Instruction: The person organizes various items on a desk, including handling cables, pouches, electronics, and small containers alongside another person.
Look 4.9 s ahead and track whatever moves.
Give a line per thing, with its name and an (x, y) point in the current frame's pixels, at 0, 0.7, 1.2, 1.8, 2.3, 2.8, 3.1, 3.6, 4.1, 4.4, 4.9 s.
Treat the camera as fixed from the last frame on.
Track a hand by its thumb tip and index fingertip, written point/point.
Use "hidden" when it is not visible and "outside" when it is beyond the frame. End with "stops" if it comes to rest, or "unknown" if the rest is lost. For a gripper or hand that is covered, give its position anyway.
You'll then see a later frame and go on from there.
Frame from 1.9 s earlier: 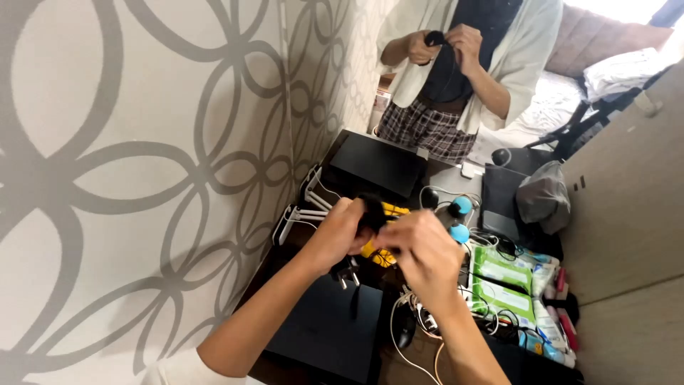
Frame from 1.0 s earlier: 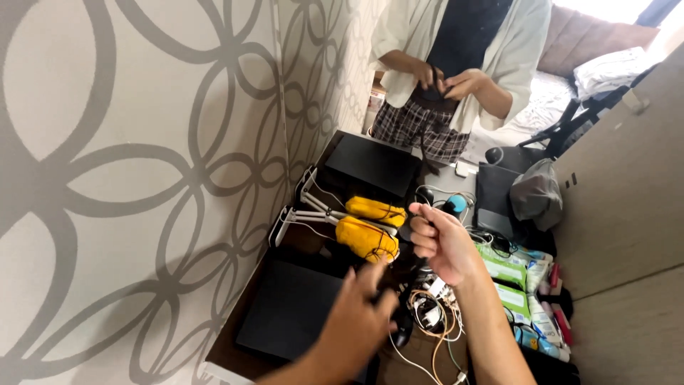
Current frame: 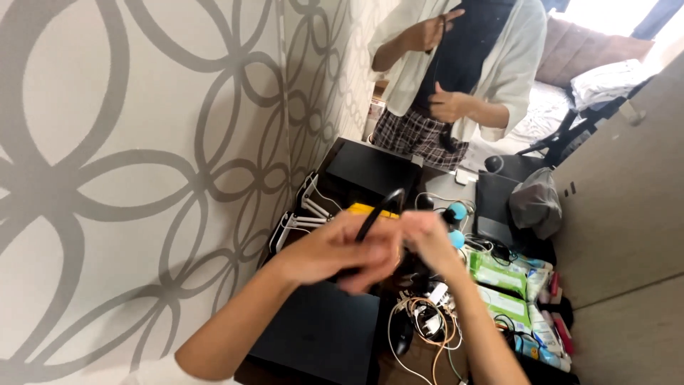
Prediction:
black laptop charger with cord: (376, 217) (365, 236) (362, 236) (361, 262) (343, 263) (339, 301) (351, 290) (376, 273) (361, 265) (360, 266) (385, 300)
left hand: (375, 241)/(400, 237) (368, 199)/(369, 165) (330, 230)/(333, 238) (340, 260)/(334, 260) (344, 264)/(347, 262) (339, 280)/(334, 295) (343, 265)/(350, 280) (370, 252)/(370, 264) (351, 242)/(373, 234) (378, 274)/(387, 243) (390, 306)/(406, 305)
right hand: (402, 218)/(407, 239) (385, 266)/(381, 273) (394, 279)/(397, 285) (394, 288)/(400, 296) (421, 234)/(422, 242) (425, 270)/(423, 272) (398, 335)/(396, 338) (501, 279)/(495, 274) (462, 327)/(460, 320) (396, 372)/(410, 368) (416, 289)/(431, 286)

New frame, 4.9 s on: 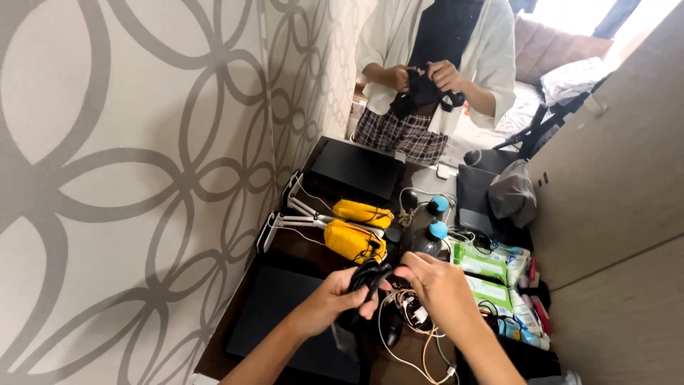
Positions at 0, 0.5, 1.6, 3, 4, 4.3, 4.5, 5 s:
black laptop charger with cord: (366, 287) (358, 273) (349, 252) (344, 239) (331, 223) (326, 211) (326, 209) (341, 203)
left hand: (370, 290)/(385, 290) (340, 246)/(354, 257) (333, 242)/(360, 231) (343, 236)/(361, 244) (315, 227)/(343, 221) (331, 215)/(343, 215) (330, 209)/(341, 219) (354, 210)/(332, 227)
right hand: (394, 275)/(408, 271) (371, 285)/(371, 270) (421, 249)/(414, 255) (367, 262)/(369, 258) (360, 196)/(371, 212) (348, 200)/(363, 197) (353, 209)/(355, 211) (346, 226)/(357, 210)

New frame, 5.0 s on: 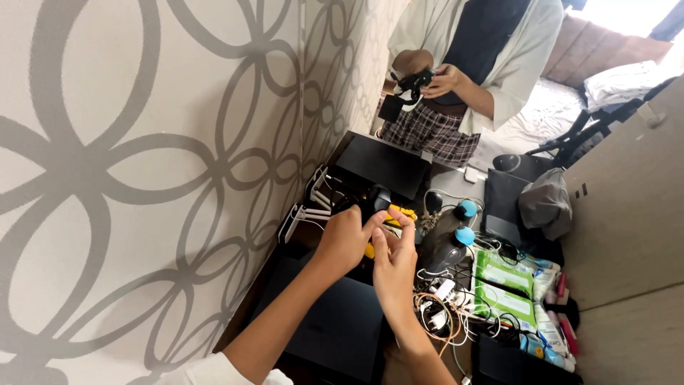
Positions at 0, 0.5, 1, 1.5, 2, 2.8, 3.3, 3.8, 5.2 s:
black laptop charger with cord: (372, 205) (373, 206) (378, 210) (386, 210) (399, 210) (375, 217) (349, 227) (342, 237) (356, 231)
left hand: (384, 214)/(359, 229) (386, 216)/(356, 226) (391, 220)/(360, 236) (392, 224)/(361, 216) (376, 207)/(375, 189) (362, 234)/(370, 237) (354, 241)/(344, 251) (339, 234)/(343, 254) (355, 235)/(357, 209)
right hand: (376, 230)/(387, 214) (372, 233)/(387, 213) (377, 234)/(390, 218) (383, 239)/(389, 230) (383, 215)/(385, 208) (365, 221)/(374, 208) (334, 261)/(358, 203) (341, 245)/(358, 199) (369, 238)/(370, 232)

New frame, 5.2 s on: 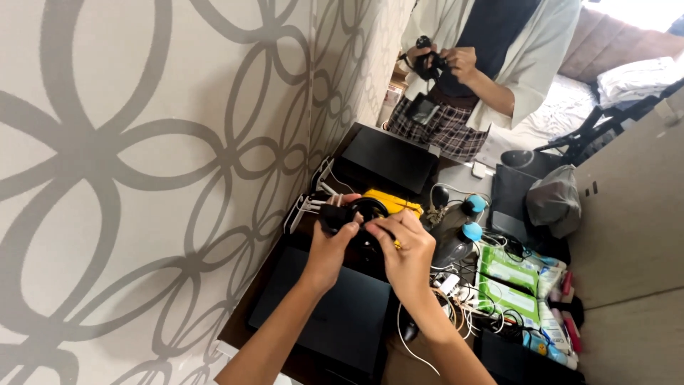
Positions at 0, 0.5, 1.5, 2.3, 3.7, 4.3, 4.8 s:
black laptop charger with cord: (357, 222) (346, 222) (369, 210) (375, 216) (363, 205) (346, 210) (353, 220)
left hand: (356, 227)/(358, 201) (355, 232)/(350, 203) (373, 215)/(383, 191) (360, 225)/(357, 222) (360, 215)/(350, 201) (302, 193)/(328, 193) (319, 213)/(327, 202)
right hand: (370, 229)/(371, 224) (357, 217)/(365, 211) (357, 233)/(365, 214) (381, 219)/(375, 218) (410, 222)/(378, 222) (391, 243)/(394, 234) (394, 247)/(406, 224)

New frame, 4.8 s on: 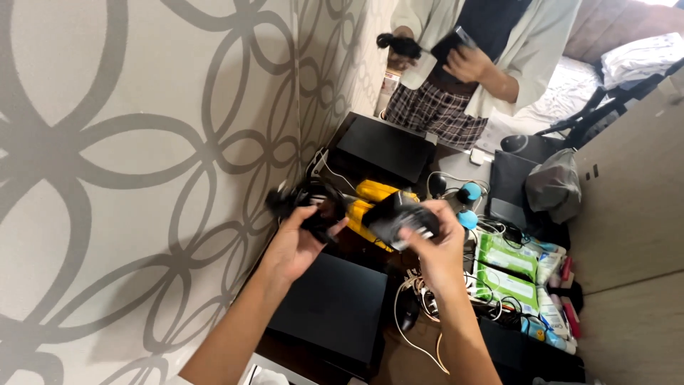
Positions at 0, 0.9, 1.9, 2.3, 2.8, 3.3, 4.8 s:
black laptop charger with cord: (347, 214) (368, 228) (451, 281) (496, 258) (566, 276) (546, 272) (411, 288)
yellow pouch: (361, 219) (361, 219) (361, 219) (361, 219) (361, 219) (379, 221) (342, 269)
thin black cable: hidden (402, 230) (391, 235) (410, 222) (450, 246) hidden hidden
left hand: (312, 207)/(321, 197) (323, 222)/(360, 217) (383, 244)/(375, 226) (424, 200)/(421, 207) (450, 252)/(447, 255) (372, 212)/(359, 213) (330, 263)/(344, 241)
right hand: (390, 241)/(402, 217) (386, 249)/(394, 215) (453, 287)/(434, 281) (502, 279)/(474, 255) (596, 307)/(551, 251) (569, 305)/(517, 253) (411, 286)/(399, 288)

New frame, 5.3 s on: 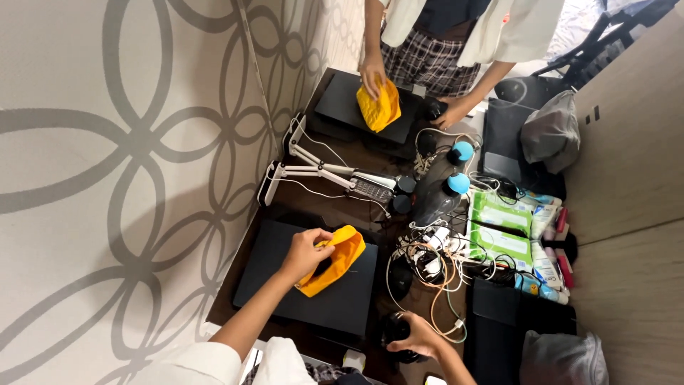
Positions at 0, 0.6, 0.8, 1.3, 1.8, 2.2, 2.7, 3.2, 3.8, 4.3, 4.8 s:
black laptop charger with cord: (399, 336) (392, 350) (392, 350) (392, 350) (392, 350) (392, 350) (399, 336) (414, 319) (355, 270) (331, 279) (308, 287)
small black gadget with white cord: (322, 267) (322, 267) (322, 266) (324, 263) (398, 265) stops
left hand: (332, 247)/(329, 237) (332, 242)/(323, 245) (329, 239)/(319, 242) (321, 233)/(311, 236) (328, 246)/(316, 246) (329, 245)/(326, 232) (329, 247)/(329, 234) (335, 246)/(337, 227) (334, 240)/(337, 225) (340, 256)/(348, 237) (304, 271)/(297, 238)
right hand: (393, 350)/(396, 325) (351, 270)/(344, 262) (320, 271)/(316, 258) (327, 279)/(323, 252) (387, 275)/(409, 262) (386, 338)/(432, 310) (394, 348)/(404, 307) (406, 329)/(411, 309) (357, 255)/(356, 249) (319, 261)/(330, 241) (318, 293)/(331, 256)

